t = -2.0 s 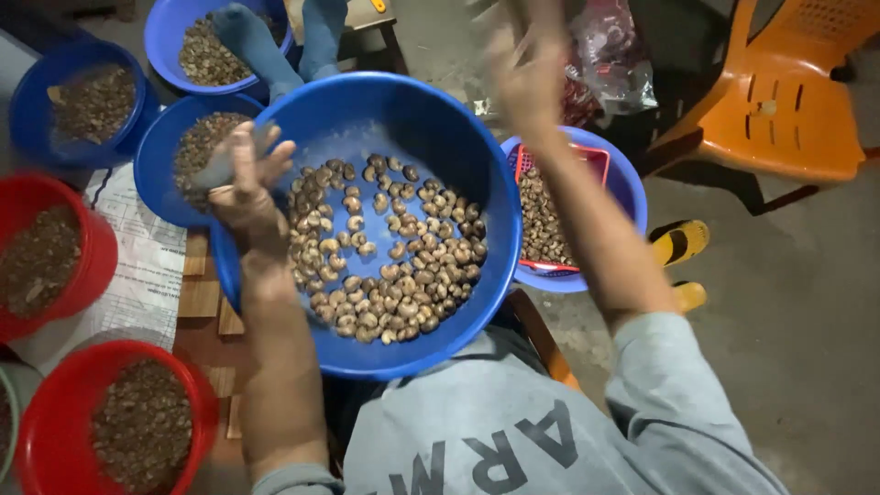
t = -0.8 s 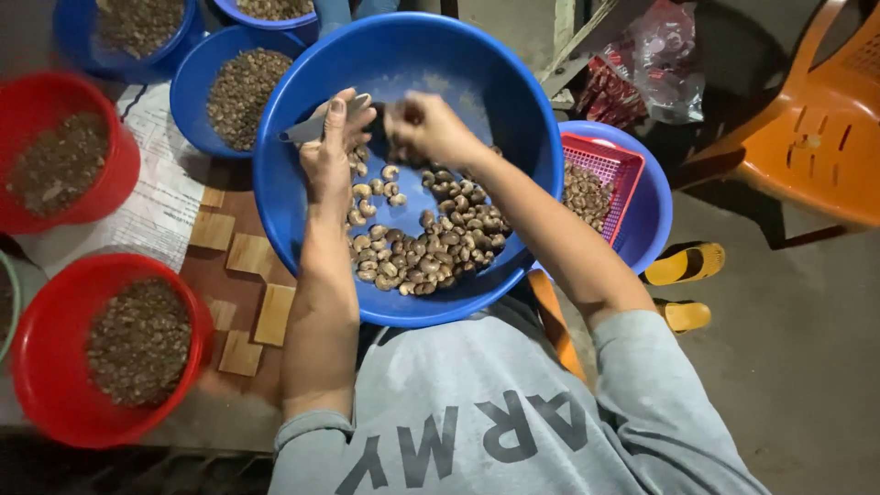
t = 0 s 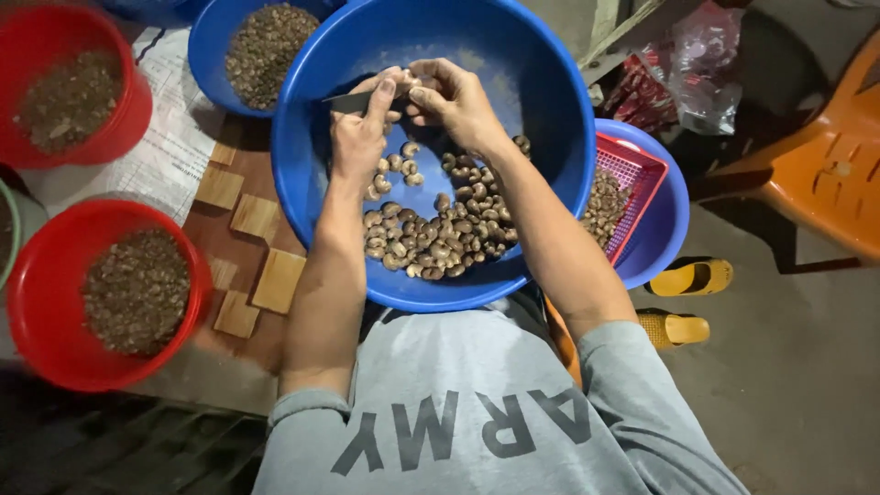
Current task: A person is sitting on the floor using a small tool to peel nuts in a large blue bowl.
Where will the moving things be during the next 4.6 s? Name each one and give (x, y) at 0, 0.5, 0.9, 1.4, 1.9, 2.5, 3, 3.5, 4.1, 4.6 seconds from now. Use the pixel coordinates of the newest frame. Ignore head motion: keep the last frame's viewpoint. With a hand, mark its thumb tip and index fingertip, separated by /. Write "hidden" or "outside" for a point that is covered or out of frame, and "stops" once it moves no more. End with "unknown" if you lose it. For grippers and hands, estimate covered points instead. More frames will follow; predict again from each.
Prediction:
right hand: (414, 94)/(409, 70) (413, 97)/(411, 71) (419, 111)/(412, 71) (425, 113)/(414, 74) (422, 115)/(412, 81) (418, 111)/(416, 91) (409, 101)/(420, 101) (420, 91)/(413, 97) (418, 96)/(413, 79) (411, 100)/(409, 79)

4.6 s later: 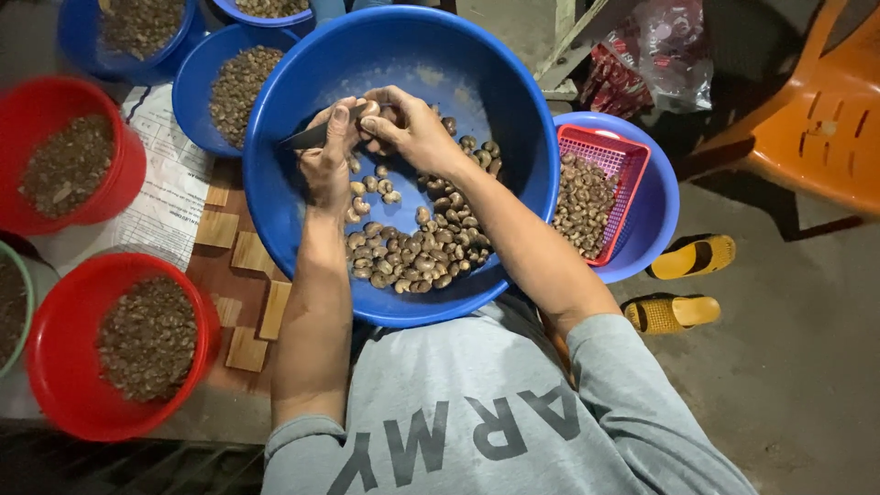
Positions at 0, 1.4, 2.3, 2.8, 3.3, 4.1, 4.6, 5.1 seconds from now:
large blue plastic bowl: (401, 166) (401, 166) (401, 166) (401, 166) (394, 166) (381, 144) (380, 170) (400, 170)
small dark peeling knife: (314, 135) (315, 131) (319, 129) (319, 127) (284, 119) (69, 147) (155, 149) (317, 104)
left hand: (342, 113)/(354, 102) (342, 112)/(349, 107) (346, 111)/(355, 105) (348, 111)/(357, 109) (316, 96)/(321, 88) (63, 126)/(79, 78) (216, 245)/(211, 103) (346, 91)/(347, 86)
right hand: (368, 123)/(364, 103) (597, 127)/(613, 103) (424, 231)/(416, 223) (427, 233)/(417, 228) (467, 315)/(468, 292) (403, 193)/(408, 156) (435, 307)/(433, 287) (423, 179)/(428, 166)

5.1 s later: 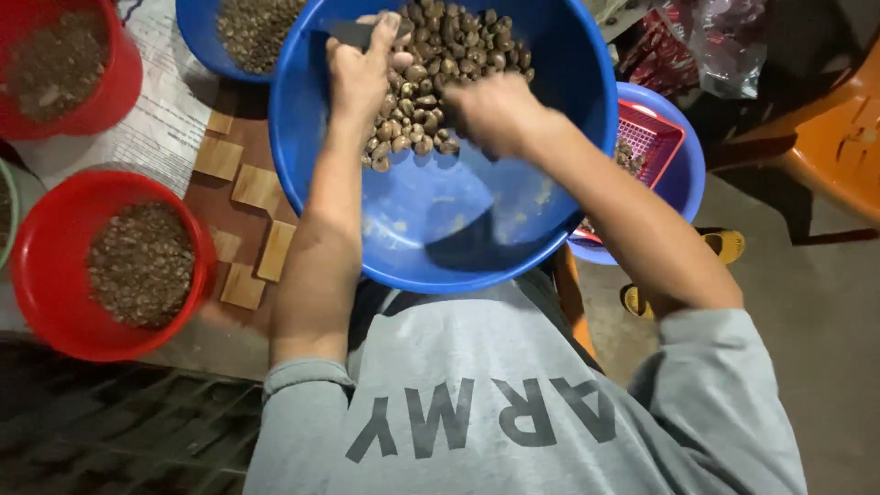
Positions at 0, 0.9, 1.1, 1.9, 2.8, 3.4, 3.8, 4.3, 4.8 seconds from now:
small dark peeling knife: (356, 33) (348, 58) (356, 59) (361, 52) (356, 54) (357, 59) stops
left hand: (392, 23)/(392, 18) (384, 37)/(395, 26) (392, 41)/(398, 30) (397, 33)/(411, 24) (389, 29)/(403, 20) (392, 40)/(403, 29) (392, 43)/(404, 29) (396, 39)/(408, 33) (390, 44)/(396, 32)
right hand: (456, 138)/(464, 124) (418, 51)/(419, 27) (416, 53)/(407, 31) (426, 45)/(421, 37) (425, 47)/(425, 33) (417, 60)/(423, 38) (420, 59)/(428, 35) (432, 58)/(444, 41) (641, 78)/(658, 69)

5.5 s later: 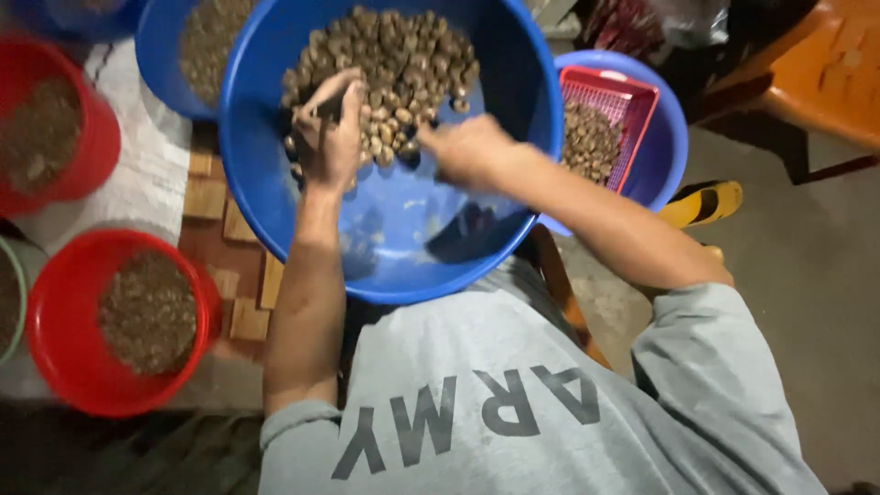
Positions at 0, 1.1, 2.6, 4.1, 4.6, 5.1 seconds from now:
small dark peeling knife: (327, 107) (316, 106) (307, 109) (322, 114) (308, 110) (295, 112)
left hand: (358, 89)/(357, 72) (343, 85)/(345, 73) (346, 86)/(351, 67) (356, 97)/(360, 81) (343, 87)/(352, 71) (328, 88)/(331, 72)
right hand: (443, 158)/(433, 130) (368, 95)/(364, 78) (368, 89)/(355, 57) (375, 103)/(363, 65) (370, 97)/(367, 65) (481, 39)/(471, 46)

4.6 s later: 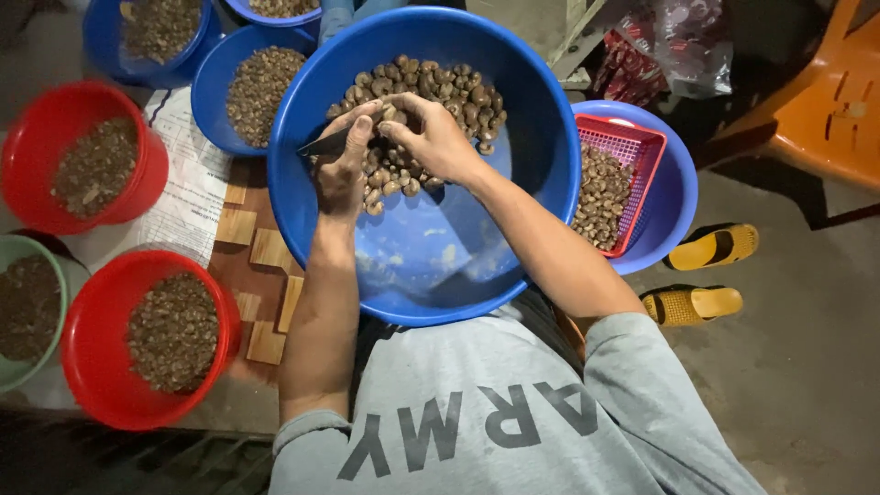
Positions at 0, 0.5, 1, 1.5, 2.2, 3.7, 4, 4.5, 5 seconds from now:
small dark peeling knife: (330, 143) (318, 144) (311, 137) (329, 137) (325, 147) (338, 148) (329, 148) stops
cashew nut: hidden hidden hidden hidden (369, 112) (382, 127) (380, 124) (444, 39) hidden
left hand: (362, 123)/(371, 109) (348, 123)/(352, 110) (339, 118)/(335, 101) (356, 119)/(357, 107) (355, 117)/(358, 108) (368, 132)/(371, 118) (365, 129)/(369, 116) (359, 123)/(361, 112) (357, 123)/(361, 114)
right hand: (386, 131)/(384, 103) (487, 79)/(478, 85) (627, 107)/(648, 78) (455, 115)/(456, 104) (373, 122)/(373, 112) (389, 138)/(382, 118) (381, 137)/(382, 125) (441, 62)/(443, 49) (625, 104)/(627, 99)

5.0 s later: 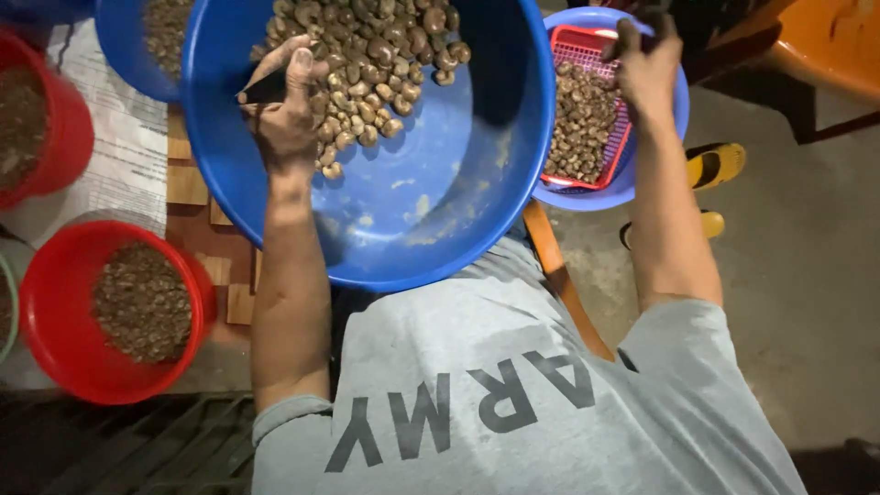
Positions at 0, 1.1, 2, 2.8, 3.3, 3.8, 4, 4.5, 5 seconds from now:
small dark peeling knife: (267, 87) (285, 85) (270, 96) (270, 96) (240, 100) (264, 89) (271, 76) stops
left hand: (304, 56)/(308, 44) (315, 58)/(316, 47) (301, 63)/(301, 47) (293, 56)/(301, 41) (271, 65)/(272, 51) (299, 58)/(298, 43) (302, 52)/(304, 37) (306, 54)/(307, 39) (296, 46)/(302, 34)
right hand: (619, 19)/(622, 12) (422, 45)/(424, 43) (324, 55)/(323, 53) (343, 24)/(346, 11) outside unknown

